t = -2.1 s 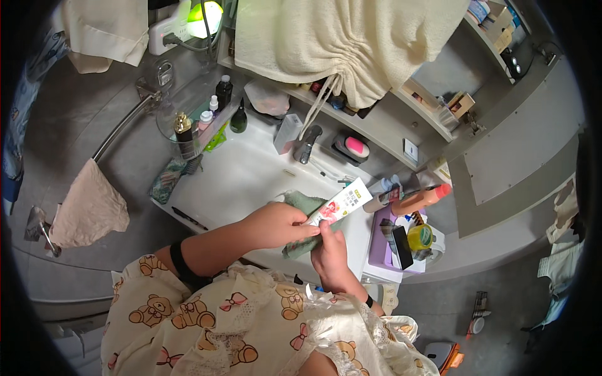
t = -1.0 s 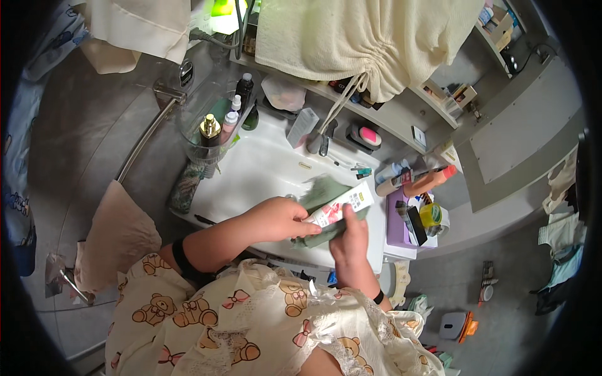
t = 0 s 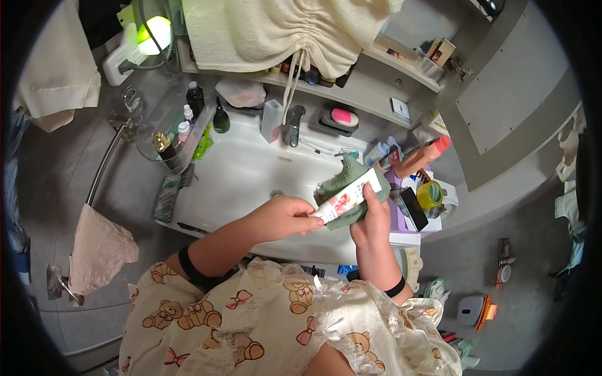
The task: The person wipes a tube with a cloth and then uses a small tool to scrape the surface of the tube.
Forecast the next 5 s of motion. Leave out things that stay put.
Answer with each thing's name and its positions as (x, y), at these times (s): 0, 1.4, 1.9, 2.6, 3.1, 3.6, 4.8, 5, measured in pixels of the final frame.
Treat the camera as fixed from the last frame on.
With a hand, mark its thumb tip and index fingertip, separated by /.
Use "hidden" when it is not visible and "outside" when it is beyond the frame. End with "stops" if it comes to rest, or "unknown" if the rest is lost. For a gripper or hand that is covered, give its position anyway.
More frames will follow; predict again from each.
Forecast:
white tube: (346, 199) (364, 177) (356, 173) (331, 182) (301, 203) (278, 225) (326, 234) (331, 228)
green cloth: (350, 188) (341, 197) (341, 189) (329, 176) (285, 213) (295, 238) (334, 224) (338, 221)
left hand: (319, 222)/(319, 226) (336, 198)/(336, 182) (328, 195)/(329, 178) (301, 204)/(302, 187) (273, 218)/(270, 206) (249, 221)/(256, 205) (310, 236)/(321, 221) (324, 238)/(329, 222)
right hand: (366, 186)/(362, 176) (358, 178)/(346, 175) (356, 175)/(344, 169) (354, 174)/(344, 167) (306, 203)/(294, 199) (294, 236)/(291, 223) (326, 246)/(321, 234) (330, 244)/(326, 229)

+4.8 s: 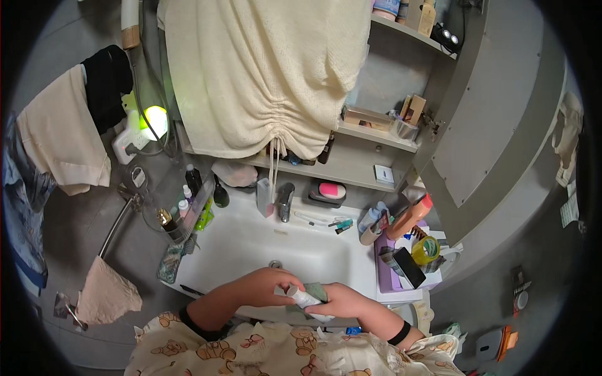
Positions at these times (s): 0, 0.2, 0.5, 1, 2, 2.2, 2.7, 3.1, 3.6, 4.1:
white tube: (309, 302) (313, 296) (315, 285) (301, 276) (271, 258) (266, 261) (234, 253) (235, 255) (273, 268) (304, 277)
green cloth: (317, 292) (320, 290) (324, 276) (321, 270) (286, 262) (283, 262) (243, 267) (241, 271) (278, 285) (310, 287)
left hand: (292, 304)/(302, 291) (305, 305)/(310, 291) (318, 295)/(310, 282) (301, 262)/(294, 258) (268, 264)/(266, 249) (255, 268)/(256, 254) (234, 253)/(238, 254) (234, 256)/(238, 255) (274, 272)/(274, 268) (301, 275)/(302, 264)
right hand: (308, 312)/(306, 301) (311, 310)/(310, 297) (322, 298)/(323, 278) (324, 299)/(317, 283) (293, 278)/(289, 261) (288, 280)/(285, 262) (253, 292)/(237, 277) (244, 297)/(241, 277) (276, 296)/(287, 268) (316, 281)/(311, 271)

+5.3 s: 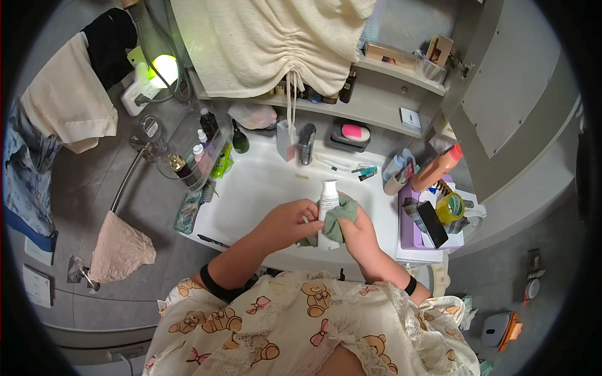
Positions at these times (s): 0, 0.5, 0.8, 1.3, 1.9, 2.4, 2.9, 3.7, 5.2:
white tube: (328, 212) (300, 214) (280, 209) (261, 216) (250, 227) (268, 228) (302, 229) (329, 230) (328, 183)
green cloth: (340, 218) (320, 229) (310, 225) (301, 223) (278, 235) (317, 245) (319, 234) (351, 234) (358, 210)
left hand: (320, 228)/(316, 221) (303, 227)/(308, 217) (282, 220)/(285, 212) (260, 230)/(266, 208) (248, 239)/(256, 216) (263, 240)/(272, 217) (302, 237)/(307, 220) (328, 241)/(332, 221) (333, 197)/(330, 180)
right hand: (338, 219)/(335, 196) (317, 230)/(312, 211) (313, 229)/(307, 211) (290, 234)/(327, 191) (276, 241)/(276, 220) (307, 244)/(324, 230) (330, 252)/(323, 221) (353, 243)/(356, 213) (357, 210)/(358, 194)

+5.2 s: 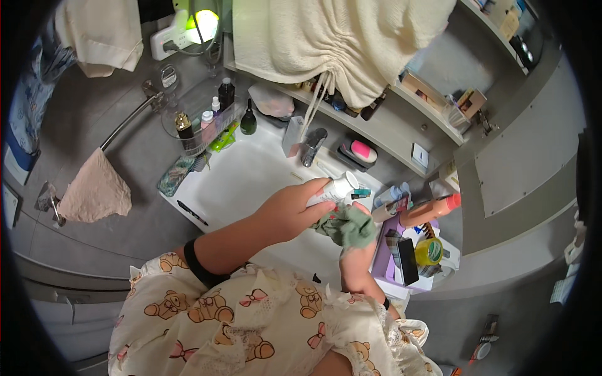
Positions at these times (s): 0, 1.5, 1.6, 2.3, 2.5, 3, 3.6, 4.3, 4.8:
white tube: (329, 192) (283, 199) (284, 199) (327, 219) (337, 220) (362, 228) (355, 218) (274, 213) (252, 208)
green cloth: (348, 227) (306, 216) (307, 216) (348, 230) (358, 232) (371, 231) (341, 231) (275, 243) (254, 240)
left hand: (330, 207)/(331, 189) (251, 212)/(259, 202) (251, 212)/(260, 202) (296, 233)/(300, 215) (307, 239)/(311, 221) (323, 243)/(323, 231) (310, 234)/(304, 220) (271, 228)/(286, 210) (237, 199)/(254, 170)
right hand: (346, 226)/(353, 211) (316, 213)/(316, 201) (315, 214)/(314, 201) (350, 228)/(354, 215) (359, 228)/(362, 215) (373, 230)/(373, 220) (329, 233)/(340, 216) (267, 246)/(265, 232) (243, 242)/(243, 229)

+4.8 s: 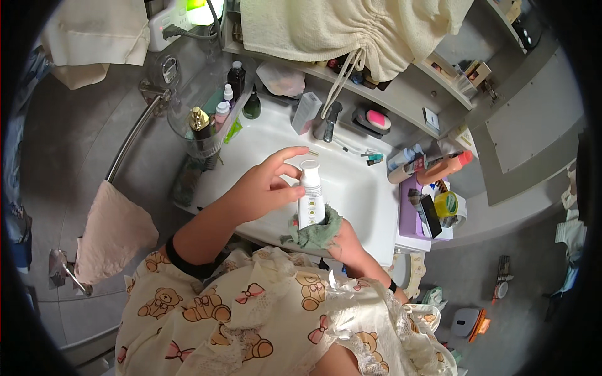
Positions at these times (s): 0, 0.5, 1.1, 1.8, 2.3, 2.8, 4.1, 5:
white tube: (311, 200) (311, 212) (325, 212) (360, 218) (375, 233) (363, 227) (315, 209) (315, 214)
green cloth: (316, 231) (313, 228) (327, 230) (366, 234) (381, 241) (366, 242) (317, 230) (320, 230)
left hand: (301, 196)/(307, 160) (303, 223)/(315, 199) (322, 212)/(333, 184) (360, 206)/(368, 194) (371, 235)/(392, 230) (353, 226)/(375, 217) (306, 206)/(323, 189) (311, 220)/(325, 206)
right hand: (306, 237)/(300, 222) (302, 231)/(301, 216) (319, 233)/(315, 218) (362, 242)/(356, 230) (371, 250)/(357, 221) (359, 254)/(345, 238) (313, 232)/(309, 221) (305, 225)/(303, 209)

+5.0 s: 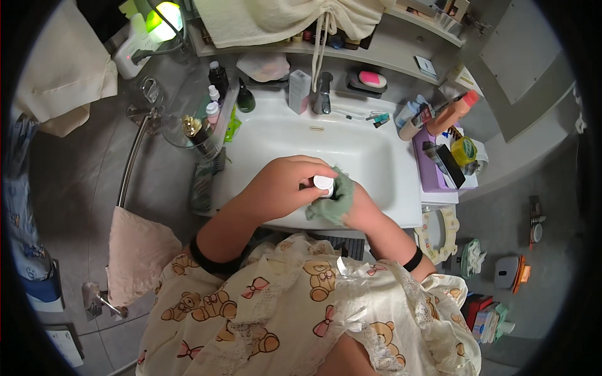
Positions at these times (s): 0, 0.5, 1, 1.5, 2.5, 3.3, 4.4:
white tube: (325, 187) (351, 184) (384, 171) (385, 180) (418, 180) (399, 173) (391, 152)
green cloth: (334, 202) (357, 200) (387, 186) (394, 195) (424, 191) (410, 187) (420, 146)
left hand: (320, 193)/(331, 177) (348, 178)/(357, 159) (385, 177)/(389, 160) (381, 174)/(381, 158) (417, 183)/(421, 172) (390, 170)/(388, 150) (367, 170)/(365, 152)
right hand: (318, 201)/(313, 185) (350, 204)/(342, 192) (379, 187)/(370, 174) (389, 199)/(378, 191) (417, 195)/(411, 185) (406, 189)/(396, 182) (419, 140)/(415, 134)

